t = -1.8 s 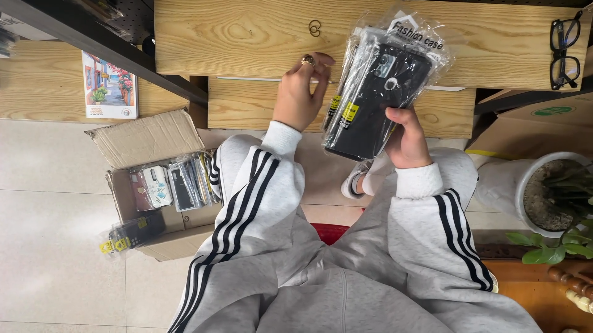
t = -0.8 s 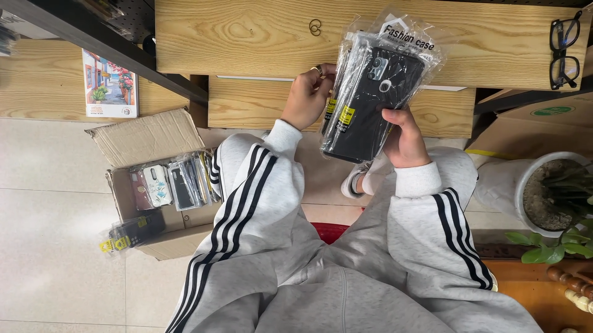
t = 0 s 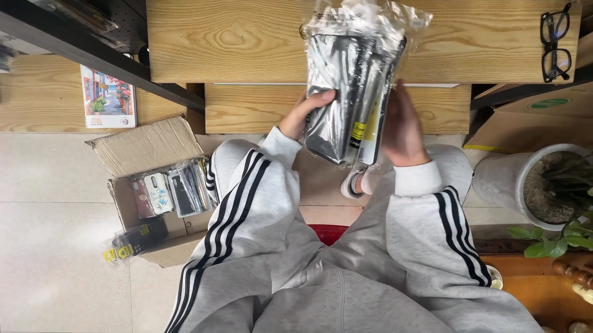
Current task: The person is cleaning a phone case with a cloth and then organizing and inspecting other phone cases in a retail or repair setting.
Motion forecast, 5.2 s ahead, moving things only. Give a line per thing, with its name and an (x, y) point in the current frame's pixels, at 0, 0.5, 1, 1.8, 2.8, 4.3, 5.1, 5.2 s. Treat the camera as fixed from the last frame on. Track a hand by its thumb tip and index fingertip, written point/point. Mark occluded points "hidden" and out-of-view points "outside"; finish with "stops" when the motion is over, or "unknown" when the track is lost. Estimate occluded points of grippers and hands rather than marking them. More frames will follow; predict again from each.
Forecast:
bundle of wrapped phone cases with yellow labels: (352, 93) (365, 106) (375, 138) (352, 132) (342, 107) (390, 63) (365, 59) (365, 55)
thin yellow rubber band: hidden hidden hidden (406, 85) (346, 88) (375, 88) hidden hidden
left hand: (338, 92)/(330, 85) (339, 105)/(349, 102) (322, 135)/(331, 128) (370, 147)/(343, 126) (340, 104)/(310, 57) (303, 61)/(322, 45) (304, 69)/(327, 20) (307, 57)/(323, 11)
right hand: (405, 83)/(380, 77) (396, 93)/(387, 91) (452, 87)/(443, 73) (455, 75)/(407, 60) (377, 106)/(379, 93) (354, 103)/(425, 53) (335, 100)/(345, 74) (337, 97)/(357, 64)

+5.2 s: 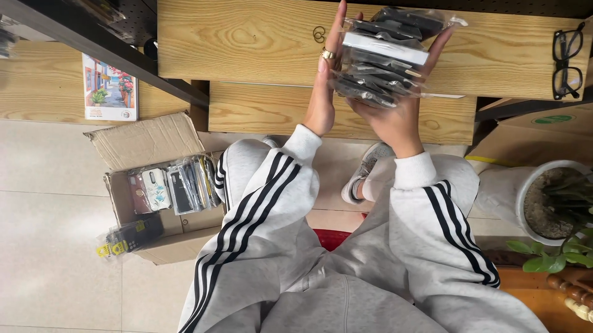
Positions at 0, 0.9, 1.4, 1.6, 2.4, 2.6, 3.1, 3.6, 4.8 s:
bundle of wrapped phone cases with yellow labels: (385, 59) (337, 101) (178, 246) (133, 254) (144, 240) (141, 238) (149, 236) (115, 272) hidden
left hand: (326, 59)/(344, 14) (333, 175)/(303, 66) (194, 258)/(139, 229) (152, 271)/(84, 259) (149, 235)/(122, 260) (151, 231)/(123, 254) (172, 235)/(125, 240) (157, 219)/(115, 213) (290, 176)/(278, 156)
right hand: (350, 100)/(372, 68) (324, 125)/(371, 72) (220, 239)/(171, 213) (207, 249)/(163, 238) (195, 234)/(188, 224) (193, 233)/(185, 224) (192, 235)/(185, 224) (185, 250)/(179, 246) outside

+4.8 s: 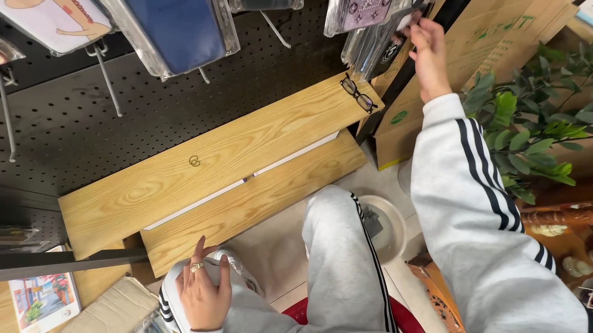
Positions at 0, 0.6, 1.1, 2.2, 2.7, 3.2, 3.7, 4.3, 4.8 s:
stack of wrapped cases with round AAPE logo: (380, 44) (378, 49) (389, 60) (417, 64) (377, 123) (230, 152) (243, 149) stops
wrapped black YEEZUS phone case: hidden hidden hidden (546, 98) (283, 194) (210, 251) (246, 234) (322, 150) (352, 111)
black-framed eyeglasses: (358, 94) (358, 94) (358, 94) (358, 94) (358, 94) (358, 94) (358, 94) (367, 91) (385, 85)
left hand: (225, 261)/(207, 251) (225, 265)/(201, 243) (224, 265)/(203, 244) (466, 87)/(524, 73) (293, 219)/(287, 220) (224, 266)/(221, 256) (254, 249)/(254, 246) (317, 158)/(318, 153) (361, 124)/(352, 121)
right hand: (416, 35)/(417, 22) (393, 49)/(390, 16) (402, 53)/(396, 33) (462, 75)/(441, 63) (385, 129)/(377, 109) (221, 139)/(238, 127) (255, 122)/(270, 113) (368, 98)/(372, 92) (383, 95)/(387, 90)

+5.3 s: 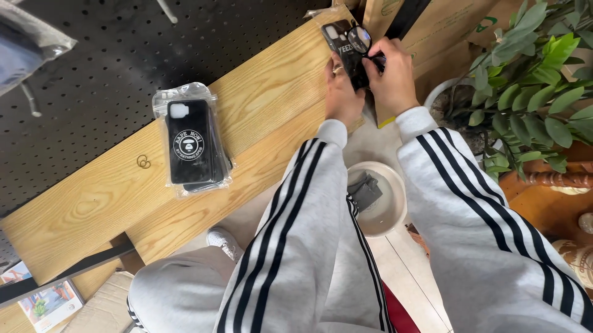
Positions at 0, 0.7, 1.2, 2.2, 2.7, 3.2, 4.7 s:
black-framed eyeglasses: (368, 50) (357, 55) hidden hidden hidden hidden hidden
dark gray cloth: (364, 191) (364, 191) (364, 191) (351, 208) (351, 211) (368, 205) (370, 194)
left hand: (358, 92)/(341, 60) (263, 209)/(262, 201) (265, 249)/(258, 247) (265, 246)/(258, 232) (265, 245)/(259, 231) (265, 244)/(260, 229) (260, 218)/(245, 191)
right hand: (368, 63)/(372, 56) (366, 65)/(370, 55) (376, 195)/(381, 194) (346, 218)/(355, 216) (337, 212)/(343, 210) (360, 199)/(364, 191) (375, 191)/(377, 178)

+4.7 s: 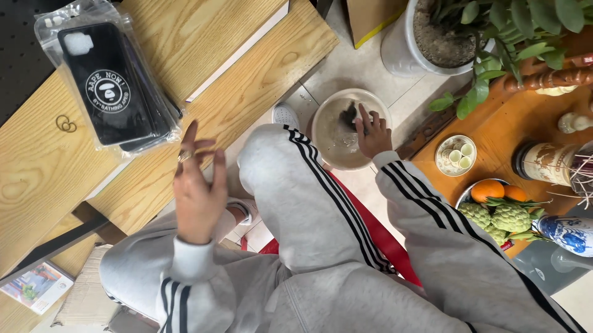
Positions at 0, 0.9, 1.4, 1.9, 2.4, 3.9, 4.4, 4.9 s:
dark gray cloth: (349, 116) (430, 153) (438, 147) (466, 184) (425, 172) (435, 167) (406, 152) (408, 149)
left hand: (218, 154)/(191, 122) (382, 143)/(382, 132) (382, 149)/(394, 112) (391, 153)/(404, 151) (396, 145)/(395, 139) (394, 136)/(407, 133) (368, 135)/(371, 138) (372, 142)/(372, 141)
right hand: (359, 120)/(360, 105) (426, 130)/(426, 135) (397, 136)/(392, 133) (428, 164)/(385, 128) (387, 164)/(384, 151) (407, 151)/(383, 140) (372, 156)/(371, 150) (387, 145)/(384, 128)

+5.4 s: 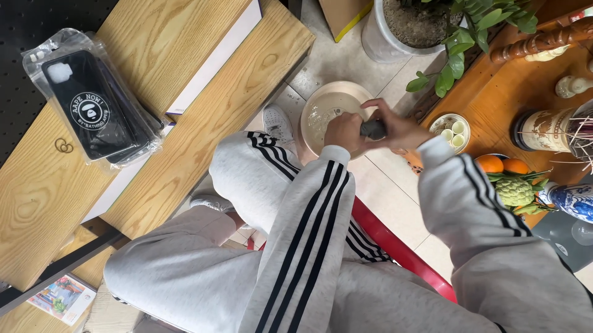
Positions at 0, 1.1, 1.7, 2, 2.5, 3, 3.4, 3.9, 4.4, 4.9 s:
dark gray cloth: (372, 130) (368, 124) (364, 121) (391, 117) (381, 149) (374, 126) (373, 130) (370, 132) (387, 138) (376, 150)
left hand: (359, 135)/(357, 129) (357, 123)/(358, 129) (355, 128)/(354, 125) (370, 116)/(368, 109) (376, 113)/(376, 122) (363, 122)/(367, 131) (362, 129)/(363, 135) (364, 133)/(364, 136) (366, 121)/(371, 119) (378, 123)/(377, 127)
right hand: (365, 149)/(365, 108) (370, 129)/(365, 107) (365, 142)/(357, 100) (386, 99)/(379, 87) (376, 147)/(363, 141) (369, 134)/(371, 117) (377, 125)/(371, 107) (375, 122)/(367, 111) (381, 126)/(359, 113) (373, 157)/(370, 157)

